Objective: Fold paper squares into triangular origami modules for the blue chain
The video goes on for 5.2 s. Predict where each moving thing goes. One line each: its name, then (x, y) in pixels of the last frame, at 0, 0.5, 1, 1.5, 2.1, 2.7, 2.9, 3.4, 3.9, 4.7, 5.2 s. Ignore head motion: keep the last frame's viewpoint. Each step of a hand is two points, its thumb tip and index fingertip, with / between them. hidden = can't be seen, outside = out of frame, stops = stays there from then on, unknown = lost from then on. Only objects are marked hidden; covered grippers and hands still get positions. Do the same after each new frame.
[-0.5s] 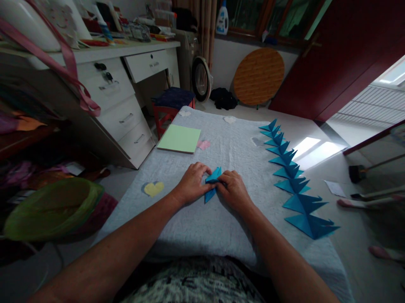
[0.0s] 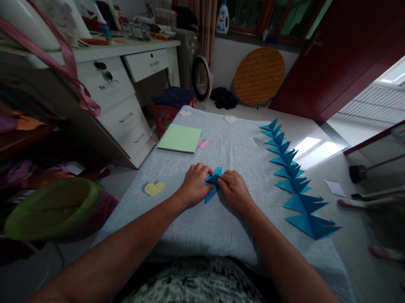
left hand: (211, 184)/(212, 176) (211, 181)/(210, 180) (211, 177)/(208, 179) (211, 177)/(207, 179) (207, 176)/(206, 176) (210, 185)/(209, 188) (208, 186)/(207, 189) (206, 186)/(205, 190) (220, 187)/(215, 179) (213, 176)/(212, 166) (209, 184)/(217, 178)
right hand: (218, 179)/(217, 188) (219, 178)/(220, 185) (220, 179)/(222, 186) (221, 180)/(220, 181) (218, 188)/(212, 188) (219, 190)/(211, 187) (222, 190)/(215, 191) (227, 190)/(223, 194) (229, 188)/(220, 172) (223, 184)/(217, 171) (223, 184)/(216, 185)

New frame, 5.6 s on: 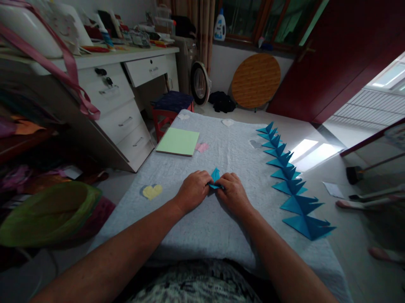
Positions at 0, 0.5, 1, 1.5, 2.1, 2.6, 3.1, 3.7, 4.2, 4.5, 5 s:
blue folded origami module: (215, 178) (214, 178) (215, 178) (215, 178) (215, 176) (215, 178) (215, 178) (213, 186) (213, 188) stops
left hand: (210, 184)/(213, 187) (210, 180)/(208, 183) (211, 179)/(207, 182) (210, 179)/(207, 182) (212, 180)/(209, 182) (207, 181)/(207, 178) (207, 176)/(210, 175) (208, 183)/(209, 193) (212, 187)/(214, 184) (209, 186)/(213, 174) (205, 186)/(211, 188)
right hand: (218, 187)/(214, 188) (218, 181)/(219, 187) (220, 182)/(221, 186) (221, 182)/(221, 184) (216, 183)/(218, 185) (223, 184)/(218, 176) (229, 180)/(222, 176) (221, 190)/(212, 192) (227, 180)/(221, 172) (224, 183)/(218, 175) (220, 186)/(213, 183)

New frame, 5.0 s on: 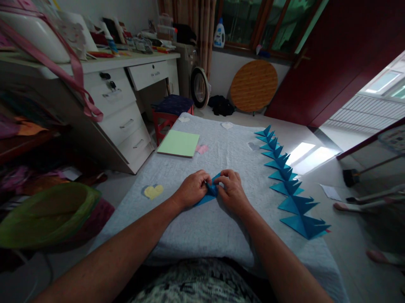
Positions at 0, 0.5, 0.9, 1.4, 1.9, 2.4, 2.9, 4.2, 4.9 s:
blue folded origami module: (211, 189) (213, 187) (216, 188) (219, 194) (217, 194) (266, 204) (330, 240) (360, 271) (329, 257)
left hand: (205, 187)/(210, 188) (212, 183)/(212, 171) (211, 179)/(213, 174) (213, 177)/(213, 178) (210, 172)/(211, 170) (209, 171)/(210, 167) (211, 173)/(210, 168) (211, 176)/(210, 170) (211, 177)/(210, 171)
right hand: (220, 186)/(213, 184) (218, 189)/(208, 176) (220, 184)/(216, 184) (219, 183)/(219, 186) (220, 183)/(222, 190) (276, 203)/(278, 213) (338, 245)/(345, 258) (367, 283)/(373, 295) (339, 263)/(341, 271)

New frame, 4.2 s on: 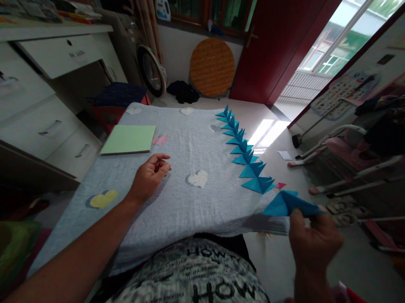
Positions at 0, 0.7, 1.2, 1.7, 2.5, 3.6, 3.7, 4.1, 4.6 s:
blue folded origami module: (288, 205) (273, 202) (266, 200) stops
left hand: (170, 165)/(170, 159) (171, 166)/(170, 160) (172, 167)/(171, 160) (173, 167)/(172, 161) (155, 155)/(155, 150) (151, 151)/(148, 150) (151, 151)/(147, 146) (150, 151)/(147, 150) (150, 152)/(148, 150)
right hand: (295, 211)/(298, 217) (281, 204)/(283, 209) (270, 198)/(272, 200) (286, 195)/(289, 198) (188, 160)/(188, 162) (195, 158)/(193, 162) stops

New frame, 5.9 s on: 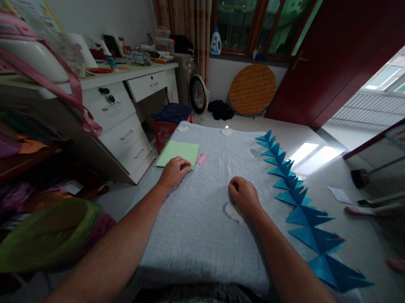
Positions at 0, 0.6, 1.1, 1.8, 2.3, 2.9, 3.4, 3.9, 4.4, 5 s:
light green paper square: (178, 154) (178, 154) (177, 155) (176, 156) (176, 156) (174, 156) (174, 157) (174, 156) (175, 157) (214, 176)
left hand: (190, 168)/(191, 167) (188, 169)/(189, 166) (186, 165)/(189, 165) (188, 170)/(188, 165) (188, 168)/(189, 168) (185, 164)/(186, 164) (191, 170)/(188, 161) (192, 168)/(188, 161) (184, 159)/(187, 160) (203, 186)/(214, 180)
right hand: (232, 186)/(229, 188) (232, 185)/(229, 188) (232, 186)/(230, 188) (231, 186)/(230, 188) (232, 186)/(229, 188) (231, 186)/(229, 188) (232, 186)/(229, 188) (231, 186)/(229, 188) (232, 186)/(229, 188) (227, 188)/(218, 186)

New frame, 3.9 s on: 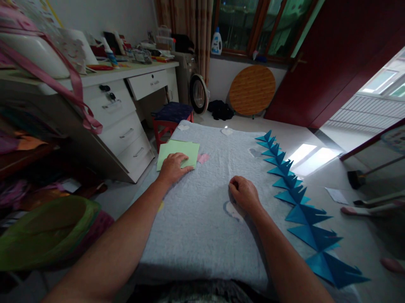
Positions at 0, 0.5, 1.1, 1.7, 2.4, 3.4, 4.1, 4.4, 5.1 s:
light green paper square: (175, 155) (176, 155) (216, 174) (215, 179) stops
left hand: (192, 167)/(189, 160) (185, 158)/(188, 159) (204, 184)/(215, 179) (192, 165)/(192, 161) (186, 159)/(187, 162) (185, 162)/(186, 165) stops
right hand: (232, 185)/(230, 187) (232, 185)/(230, 187) (228, 187)/(219, 185) (230, 189)/(223, 189) stops

